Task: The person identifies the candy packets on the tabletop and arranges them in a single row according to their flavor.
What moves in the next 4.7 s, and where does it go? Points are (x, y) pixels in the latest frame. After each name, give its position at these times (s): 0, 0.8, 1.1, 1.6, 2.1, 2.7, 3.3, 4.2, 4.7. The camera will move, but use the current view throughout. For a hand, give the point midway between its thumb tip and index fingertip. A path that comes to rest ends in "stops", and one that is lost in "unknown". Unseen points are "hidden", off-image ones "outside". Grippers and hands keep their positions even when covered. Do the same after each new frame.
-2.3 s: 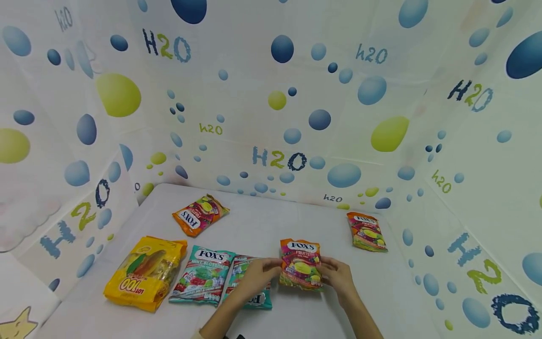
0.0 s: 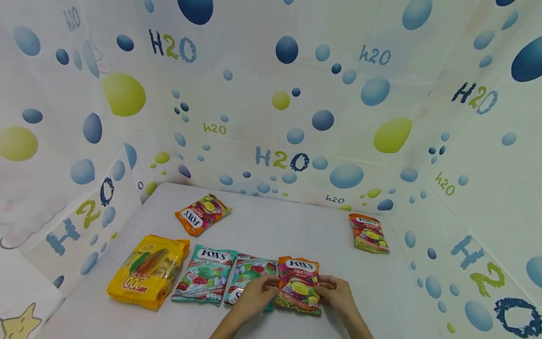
orange Fox's fruits candy packet: (299, 284) (293, 289) (268, 279) stops
left hand: (275, 285) (271, 281) (260, 269) (237, 249) (215, 236) (186, 219) (176, 211) stops
right hand: (309, 282) (310, 282) (307, 274) (289, 258) (270, 242) (249, 230) (239, 230) (222, 225) (218, 221)

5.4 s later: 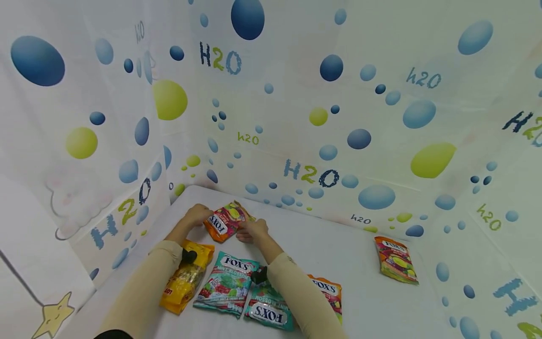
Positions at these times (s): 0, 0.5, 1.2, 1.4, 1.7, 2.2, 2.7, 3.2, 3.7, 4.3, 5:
orange Fox's fruits candy packet: (228, 220) (229, 222) (233, 221) (233, 219) (236, 216) (240, 215) (242, 214) (246, 214) (251, 216) (256, 218) (261, 221)
left hand: (203, 213) (206, 217) (208, 215) (210, 214) (212, 213) (216, 211) (219, 209) (223, 211) (227, 212) (232, 215) (237, 218)
right hand: (239, 222) (237, 225) (238, 224) (239, 223) (241, 219) (245, 216) (249, 214) (252, 214) (257, 215) (263, 216) (269, 219)

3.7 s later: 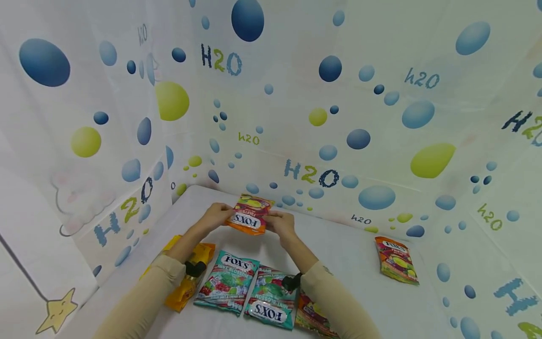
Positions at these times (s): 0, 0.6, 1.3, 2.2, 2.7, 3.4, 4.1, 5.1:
orange Fox's fruits candy packet: (251, 215) (256, 217) (260, 220) (273, 230) (280, 237) (286, 247) (297, 256) (317, 272)
left hand: (228, 212) (233, 214) (237, 218) (248, 228) (256, 236) (263, 246) (274, 255) (294, 271)
right hand: (257, 214) (263, 215) (269, 219) (281, 230) (289, 235) (296, 244) (306, 253) (327, 269)

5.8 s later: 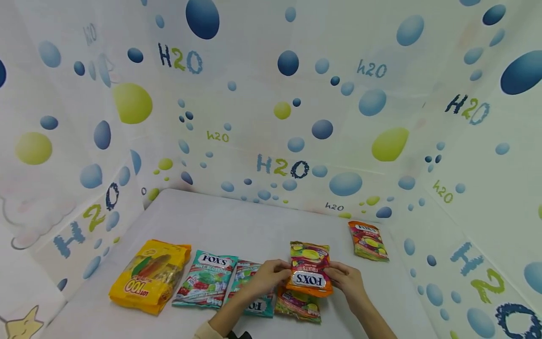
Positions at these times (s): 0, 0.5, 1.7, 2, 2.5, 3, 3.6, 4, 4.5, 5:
orange Fox's fruits candy packet: (309, 268) (319, 274) (340, 294) stops
left hand: (285, 270) (296, 275) (321, 300) (323, 303) (322, 303) (319, 294) (325, 284) (334, 271) (343, 261) (346, 259)
right hand: (319, 265) (328, 271) (347, 287) (349, 290) (348, 291) (349, 290) (360, 283) (371, 272) (382, 260) (383, 254)

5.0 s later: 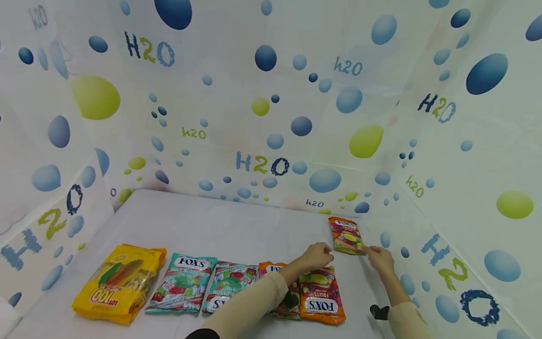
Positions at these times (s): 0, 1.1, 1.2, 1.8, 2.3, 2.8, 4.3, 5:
orange Fox's fruits candy packet: (347, 235) (346, 235) (346, 235) (345, 235) (346, 236) (346, 235) (352, 243) (356, 248)
left hand: (326, 255) (335, 246) (335, 246) (330, 244) (329, 242) (330, 241) (336, 248) (338, 254)
right hand: (361, 248) (353, 241) (354, 241) (353, 240) (353, 240) (353, 239) (360, 245) (364, 250)

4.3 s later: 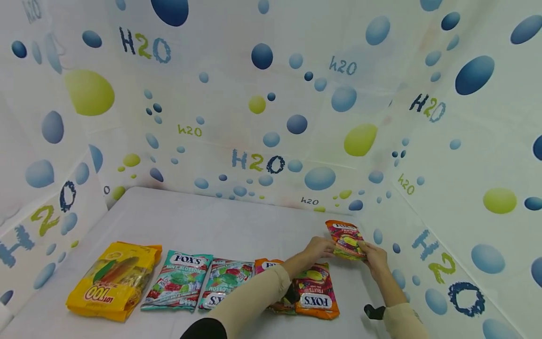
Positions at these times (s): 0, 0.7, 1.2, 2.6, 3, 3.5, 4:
orange Fox's fruits candy packet: (346, 240) (350, 245) (351, 248) (353, 266) (354, 271) (355, 278) (354, 283)
left hand: (330, 245) (332, 250) (333, 257) (334, 277) (335, 282) (337, 288) (337, 292)
right hand: (354, 242) (357, 246) (360, 251) (362, 267) (363, 272) (363, 277) (363, 282)

